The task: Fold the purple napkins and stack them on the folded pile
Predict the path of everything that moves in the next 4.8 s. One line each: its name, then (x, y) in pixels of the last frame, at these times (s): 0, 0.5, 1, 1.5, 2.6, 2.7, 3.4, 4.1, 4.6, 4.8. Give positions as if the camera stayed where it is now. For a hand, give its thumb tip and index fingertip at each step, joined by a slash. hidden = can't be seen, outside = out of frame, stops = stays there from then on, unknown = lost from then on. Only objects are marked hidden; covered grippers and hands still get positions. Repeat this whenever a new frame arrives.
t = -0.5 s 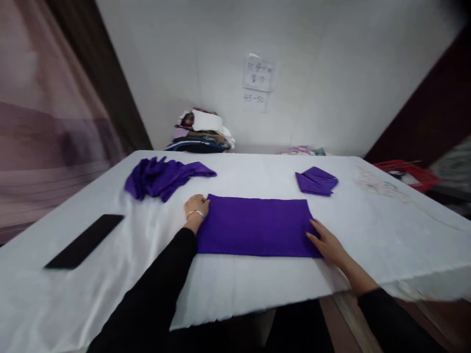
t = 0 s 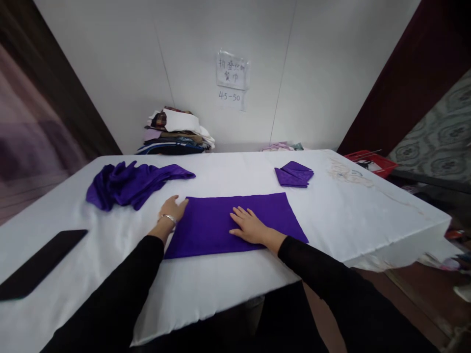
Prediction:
left hand: (189, 200)/(182, 197) (217, 216)/(210, 206) unknown
right hand: (229, 233)/(229, 214) (259, 203)/(263, 195) (234, 249)/(234, 227) (281, 232)/(282, 218) (219, 223)/(222, 207) (214, 219)/(218, 205) (267, 197)/(272, 190) (243, 213)/(247, 200) (269, 231)/(270, 215) (286, 231)/(286, 217)

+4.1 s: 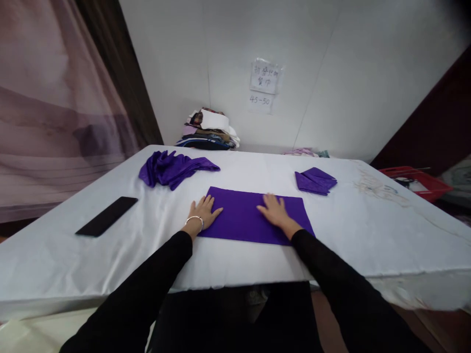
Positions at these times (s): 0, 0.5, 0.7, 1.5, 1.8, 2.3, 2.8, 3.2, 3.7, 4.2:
purple napkin: (254, 216) (254, 216) (254, 216) (255, 219) (257, 217) (272, 219) (282, 217) stops
left hand: (220, 207)/(214, 197) (219, 207)/(213, 196) (227, 212)/(219, 200) (207, 216)/(202, 214) (206, 213)/(198, 210) (246, 193)/(242, 193) (257, 205)/(258, 205) (261, 218)/(258, 206) (266, 226)/(263, 212) unknown
right hand: (258, 208)/(263, 197) (281, 229)/(284, 215) (298, 233)/(300, 220) (289, 236)/(289, 222) (264, 237)/(264, 222) (271, 222)/(267, 213) (292, 213)/(284, 211) (291, 215)/(289, 207) (303, 216)/(297, 214) (303, 206)/(307, 198)

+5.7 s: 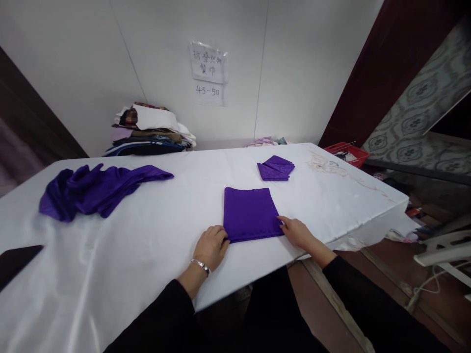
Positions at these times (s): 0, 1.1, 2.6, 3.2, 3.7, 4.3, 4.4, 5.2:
left hand: (226, 240)/(228, 240) (242, 262)/(235, 237) (235, 252)/(233, 233) (235, 240)/(237, 228) (234, 241)/(236, 229) (235, 241)/(236, 229) (235, 240)/(237, 230) (238, 244)/(238, 229)
right hand: (280, 226)/(275, 217) (222, 223)/(219, 209) (259, 227)/(258, 212) (267, 193)/(268, 192) (267, 192)/(268, 190) (267, 190)/(267, 192) (268, 191)/(267, 192) (238, 253)/(235, 231)

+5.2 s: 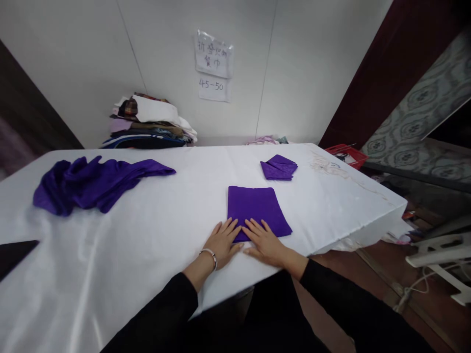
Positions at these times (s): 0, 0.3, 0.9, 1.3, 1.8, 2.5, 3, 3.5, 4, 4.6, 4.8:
left hand: (243, 243)/(242, 227) (246, 246)/(242, 226) (246, 262)/(238, 235) (260, 251)/(251, 226) (260, 253)/(251, 227) (260, 257)/(251, 228) (260, 254)/(251, 228) (259, 257)/(251, 228) (258, 253)/(251, 227) (249, 241)/(248, 225) (241, 237)/(244, 232)
right hand: (244, 252)/(240, 229) (268, 248)/(266, 227) (270, 249)/(268, 228) (270, 241)/(266, 225) (217, 210)/(219, 197) (220, 178)/(223, 173) (209, 213)/(205, 199) (210, 185)/(212, 176) (241, 233)/(240, 214) (301, 213)/(296, 210) (297, 229)/(292, 222)

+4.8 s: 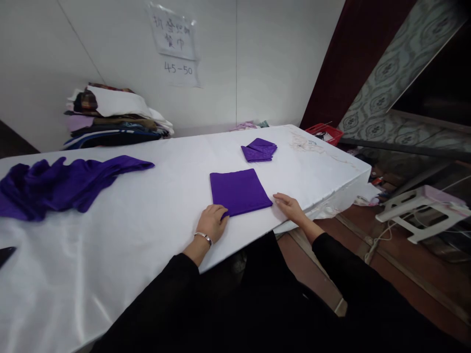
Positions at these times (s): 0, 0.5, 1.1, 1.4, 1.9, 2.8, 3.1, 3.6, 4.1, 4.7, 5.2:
purple napkin: (238, 191) (237, 192) (237, 192) (237, 192) (231, 194) (208, 202) stops
left hand: (226, 215)/(228, 211) (222, 217)/(223, 215) (213, 216)/(221, 213) (210, 216)/(219, 212) (195, 217)/(203, 212) (177, 219)/(184, 208) (188, 230)/(195, 220) (200, 226)/(205, 222) (204, 233)/(210, 228) (210, 239)/(212, 227) (174, 206)/(178, 200)
right hand: (276, 201)/(272, 197) (271, 207)/(265, 205) (255, 214)/(247, 207) (242, 216)/(233, 209) (250, 214)/(241, 212) (236, 213)/(226, 211) (241, 211)/(232, 210) (255, 195)/(250, 193) (254, 194)/(249, 193) (250, 193)/(250, 196) (215, 212)/(209, 201)

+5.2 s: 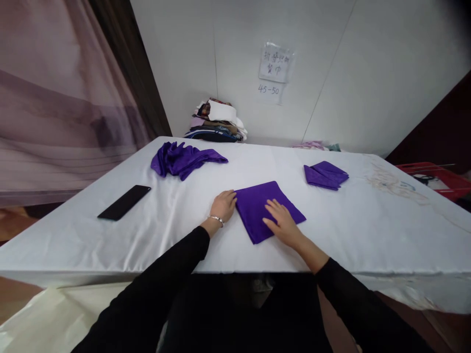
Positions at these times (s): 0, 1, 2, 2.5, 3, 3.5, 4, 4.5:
left hand: (234, 198)/(237, 194) (229, 194)/(233, 194) (248, 207)/(244, 195) (243, 209)/(246, 196) (248, 208)/(245, 195) (249, 207)/(245, 195) (248, 207)/(245, 195) (275, 193)/(266, 184)
right hand: (266, 218)/(263, 206) (240, 245)/(238, 222) (242, 243)/(240, 219) (229, 204)/(231, 191) (240, 198)/(242, 189) (256, 190)/(259, 183) (265, 186)/(270, 181) (266, 186)/(269, 181)

